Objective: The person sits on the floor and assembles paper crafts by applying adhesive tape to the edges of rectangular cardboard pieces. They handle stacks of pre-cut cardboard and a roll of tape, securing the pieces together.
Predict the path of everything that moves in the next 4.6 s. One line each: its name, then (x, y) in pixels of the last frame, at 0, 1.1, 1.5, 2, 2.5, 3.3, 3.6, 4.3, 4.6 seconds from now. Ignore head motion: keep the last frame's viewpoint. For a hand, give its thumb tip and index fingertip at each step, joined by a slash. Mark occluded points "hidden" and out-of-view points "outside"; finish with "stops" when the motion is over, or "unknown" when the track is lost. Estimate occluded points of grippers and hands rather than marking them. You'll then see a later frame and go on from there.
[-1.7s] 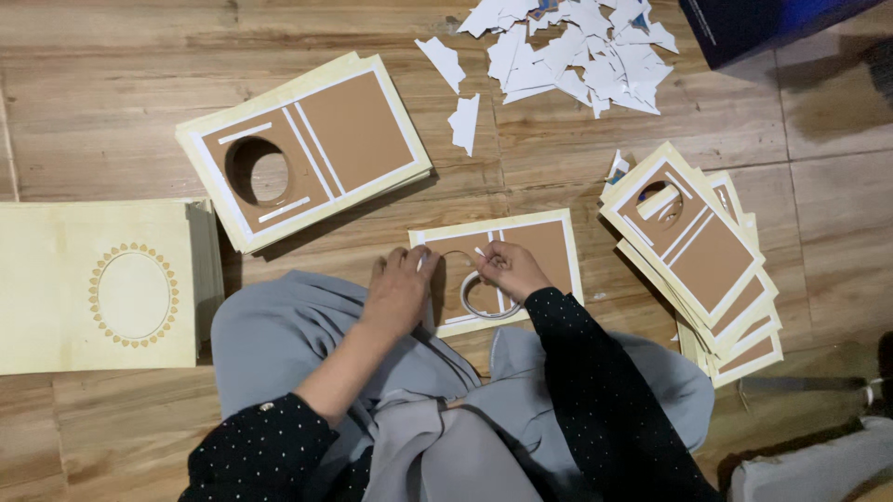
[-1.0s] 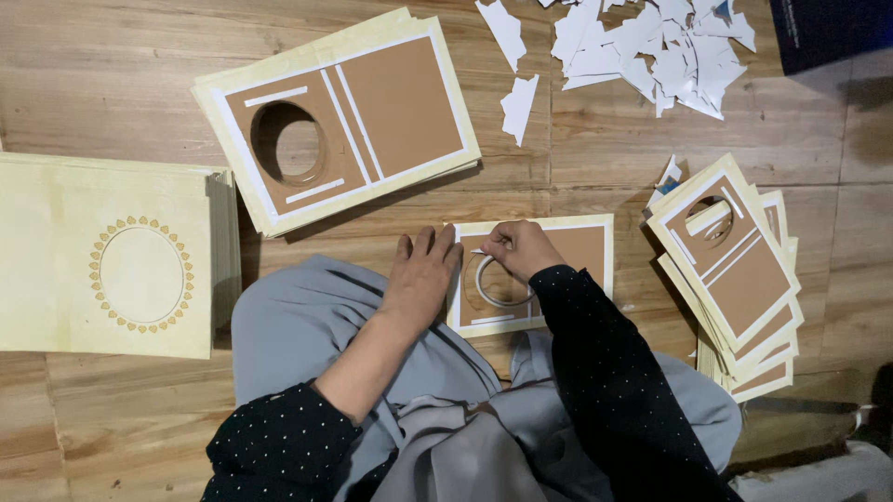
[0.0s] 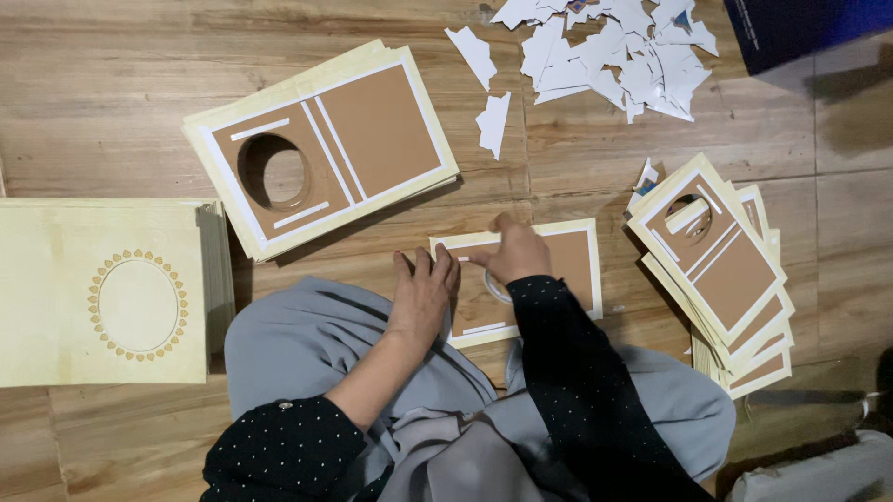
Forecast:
white tape roll: (500, 283) (512, 284) (514, 284) (519, 283) (621, 311) (609, 326) (764, 362) (563, 317) (583, 302)
brown and cream card with oval window: (516, 282) (514, 280) (516, 280) (513, 280) (514, 278) (518, 269) (695, 248) (702, 272) (702, 272)
left hand: (436, 290)/(453, 260) (436, 288)/(454, 260) (464, 281)/(477, 252) (471, 277)/(481, 257) (472, 296)/(486, 253) (450, 278)/(446, 267) (539, 350)/(546, 326) (340, 225)/(321, 195) (352, 248)/(320, 188)
right hand: (472, 257)/(493, 236) (500, 252)/(501, 250) (503, 254)/(502, 252) (500, 253)/(502, 253) (641, 243)/(649, 251) (610, 280)/(615, 277) (787, 317)/(784, 321) (559, 299)/(565, 286) (586, 285)/(589, 273)

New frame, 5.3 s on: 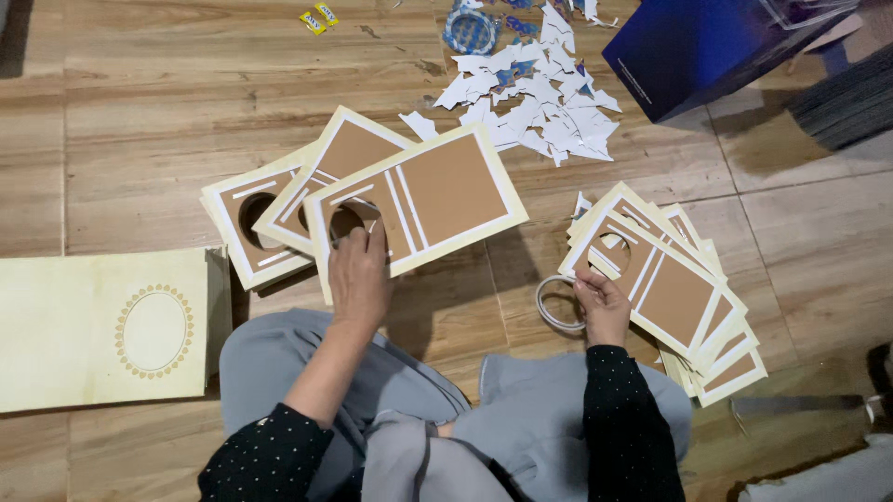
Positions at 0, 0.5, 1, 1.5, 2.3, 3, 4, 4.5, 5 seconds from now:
white tape roll: (562, 303) (598, 326) (494, 362) (538, 342) (700, 352) (595, 326) (581, 328) stops
brown and cream card with oval window: (413, 211) (477, 307) (477, 300) (464, 306) (626, 256) hidden (565, 226) stops
brown and cream card with oval window: (339, 160) (339, 160) (339, 160) (339, 160) (345, 196) (584, 243) (645, 261) stops
small stack of brown and cream cards: hidden hidden hidden hidden hidden hidden (85, 330) (112, 324) (99, 274)
left hand: (387, 263)/(382, 217) (457, 330)/(456, 309) (418, 334)/(415, 311) (400, 297)/(399, 287) (365, 274)/(346, 240) (436, 301)/(436, 257) (190, 360)/(177, 344) (211, 361)/(144, 318) (129, 347)/(102, 338)
right hand: (574, 283)/(581, 274) (587, 308)/(603, 295) (468, 333)/(466, 333) (529, 303)/(541, 313) (729, 298)/(722, 303) (628, 267)/(620, 303) (602, 288)/(589, 287) (613, 292)/(600, 289) (603, 288)/(589, 287)

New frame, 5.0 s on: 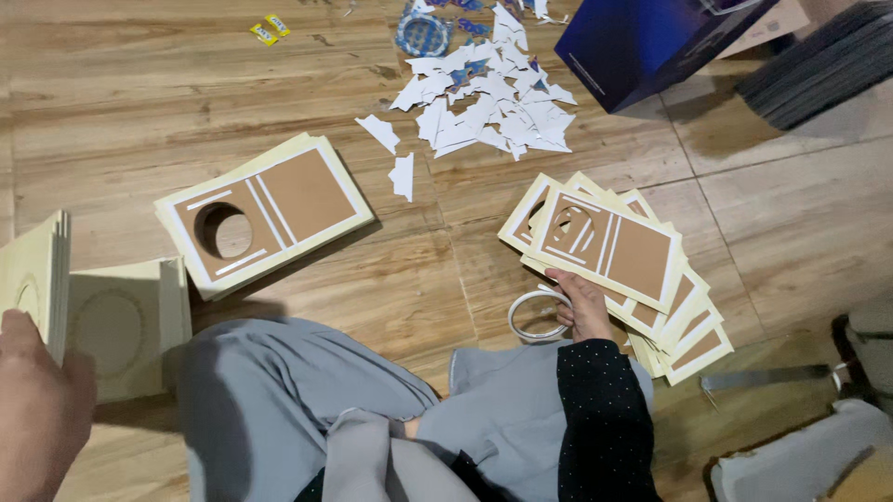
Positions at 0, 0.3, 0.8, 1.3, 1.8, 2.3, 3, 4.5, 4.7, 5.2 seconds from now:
white tape roll: (539, 315) (531, 321) (509, 330) (463, 277) (513, 326) (507, 348) (514, 336) (452, 253) (453, 258) (486, 273)
small stack of brown and cream cards: (35, 286) (224, 225) (382, 224) (374, 218) (369, 212) (369, 212) (369, 212) (376, 222) (374, 224) (374, 216)
brown and cream card with oval window: hidden hidden hidden hidden (400, 255) (398, 305) (410, 295) (448, 261) stops
left hand: (70, 357)/(39, 349) (183, 273)/(175, 294) (341, 249)/(325, 250) (327, 270)/(306, 247) (372, 272)/(360, 279) (389, 292)/(396, 300) (380, 307)/(367, 292) (318, 247)/(293, 246) (341, 252)/(300, 245) (276, 212)/(261, 206)
right hand: (559, 272)/(547, 273) (548, 276)/(537, 278) (497, 279)/(507, 265) (454, 236)/(465, 233) (509, 286)/(511, 280) (478, 303)/(490, 301) (492, 302)/(513, 301) (425, 223)/(463, 207) (430, 227)/(462, 214) (478, 233)/(482, 230)

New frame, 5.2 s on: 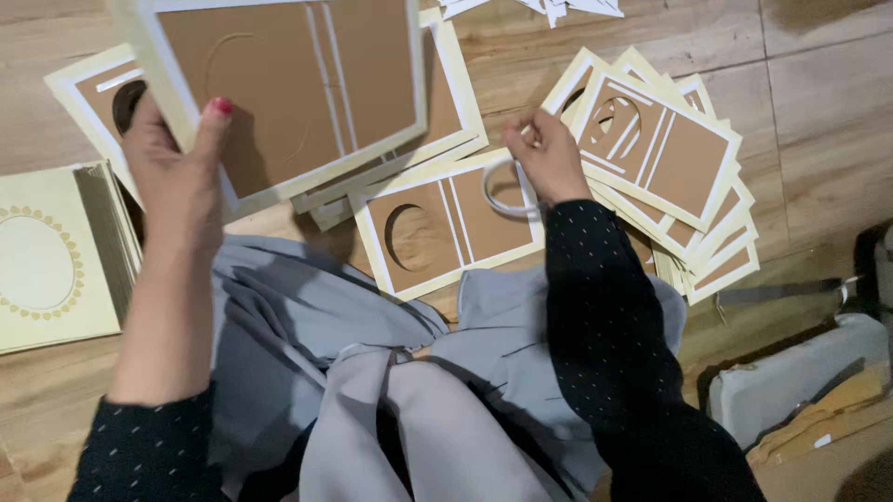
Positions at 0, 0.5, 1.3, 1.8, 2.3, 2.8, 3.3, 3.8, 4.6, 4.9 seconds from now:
white tape roll: (513, 187) (550, 240) stops
small stack of brown and cream cards: (433, 119) (433, 119) (433, 119) (433, 119) (433, 119) (433, 119) (433, 119) (372, 113) (298, 13) (433, 200)
brown and cream card with oval window: (286, 84) (456, 243) (454, 245) (447, 241) (426, 211) (352, 194) (352, 194) hidden hidden hidden
brown and cream card with oval window: hidden hidden hidden hidden outside (461, 226) (458, 223) (446, 223) (433, 212) hidden
left hand: (228, 102)/(202, 92) (403, 230)/(399, 232) (399, 226)/(390, 235) (307, 160)/(269, 148) (125, 11)/outside (398, 229)/(396, 224) (387, 222)/(404, 225) (291, 155)/(249, 124) (169, 11)/outside (346, 187)/(294, 148)
right hand: (507, 133)/(510, 129) (458, 264)/(463, 230) (449, 238)/(456, 232) (462, 253)/(470, 217) (370, 269)/(364, 214) (403, 276)/(411, 232) (428, 239)/(427, 223) (527, 259)/(535, 227) (460, 236)/(480, 192) (525, 202)/(540, 198)

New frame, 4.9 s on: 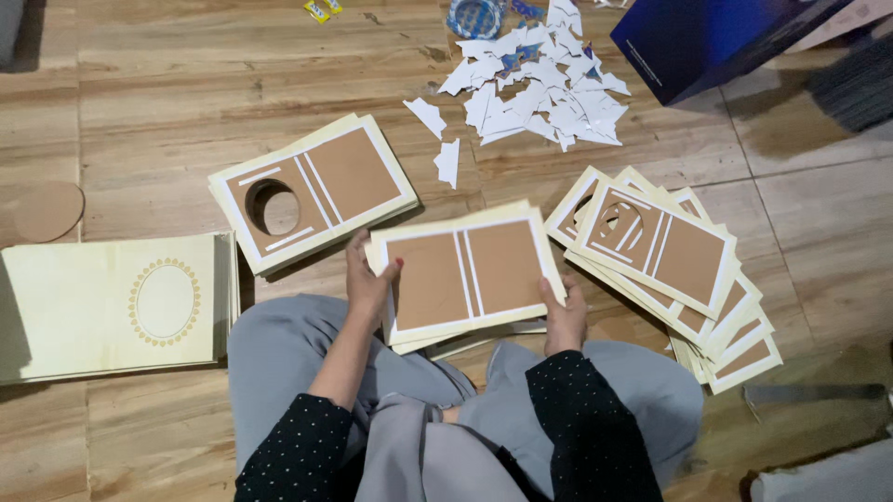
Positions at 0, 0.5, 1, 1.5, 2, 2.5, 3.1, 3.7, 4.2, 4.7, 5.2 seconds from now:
small stack of brown and cream cards: (466, 275) (476, 267) (450, 232) (450, 232) (452, 238) hidden hidden hidden (467, 289) (483, 300) (495, 275)
brown and cream card with oval window: hidden hidden (453, 279) (458, 286) (480, 295) (484, 271) (439, 234) (439, 234) hidden hidden hidden
brown and cream card with oval window: hidden hidden hidden hidden hidden (348, 168) (465, 285) (484, 293) (469, 286) (487, 304) hidden
oval cardboard cutout: hidden hidden (427, 290) (561, 266) hidden hidden hidden hidden hidden hidden hidden
left hand: (399, 260)/(364, 230) (404, 249)/(377, 225) (419, 273)/(424, 284) (411, 270)/(405, 269) (400, 278)/(375, 262) (273, 189)/(269, 176) (414, 273)/(415, 273) (427, 280)/(431, 282) (402, 279)/(374, 264) (427, 300)/(403, 292) (430, 296)/(429, 271)
right hand: (541, 279)/(555, 278) (574, 284)/(570, 281) (408, 333)/(429, 281) (577, 282)/(574, 280) (453, 365)/(463, 311) (484, 327)/(466, 304) (433, 330)/(447, 287) (480, 292)/(479, 291) (566, 297)/(579, 288) (531, 280)/(563, 279) (554, 279)/(561, 260)

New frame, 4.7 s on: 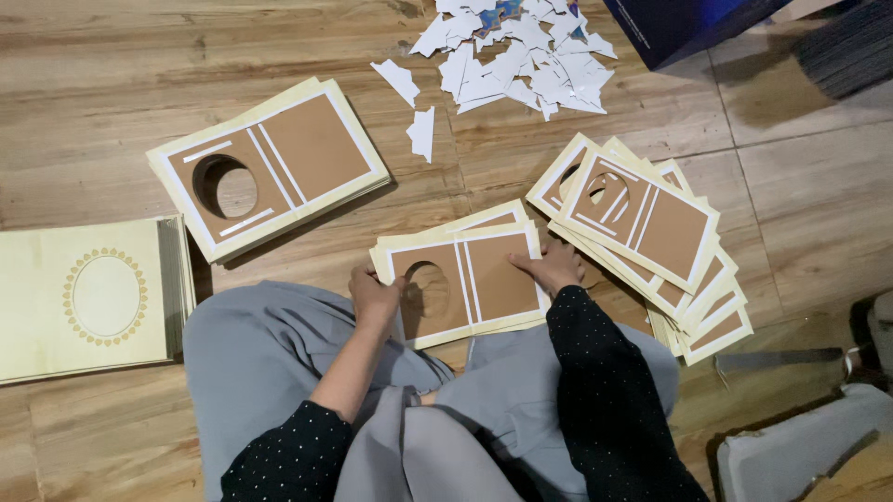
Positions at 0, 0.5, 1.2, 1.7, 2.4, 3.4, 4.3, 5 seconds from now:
white tape roll: (542, 286) (542, 286) (542, 286) (567, 274) (569, 314) (445, 306) (450, 315) (451, 311)
small stack of brown and cream cards: (460, 279) (472, 256) (402, 224) (441, 258) (437, 254) (455, 242) stops
left hand: (402, 280)/(376, 272) (401, 283)/(399, 257) (346, 249)/(338, 249) (389, 253)/(357, 236) (405, 328)/(399, 261) (422, 304)/(415, 294) (397, 296)/(400, 291) (404, 295)/(401, 290)
right hand: (510, 258)/(543, 255) (534, 259)/(541, 238) (557, 274)/(575, 264) (589, 269)/(582, 260) (562, 288)/(574, 286) (441, 285)/(439, 281) (426, 288)/(430, 287) (425, 288)/(427, 285)

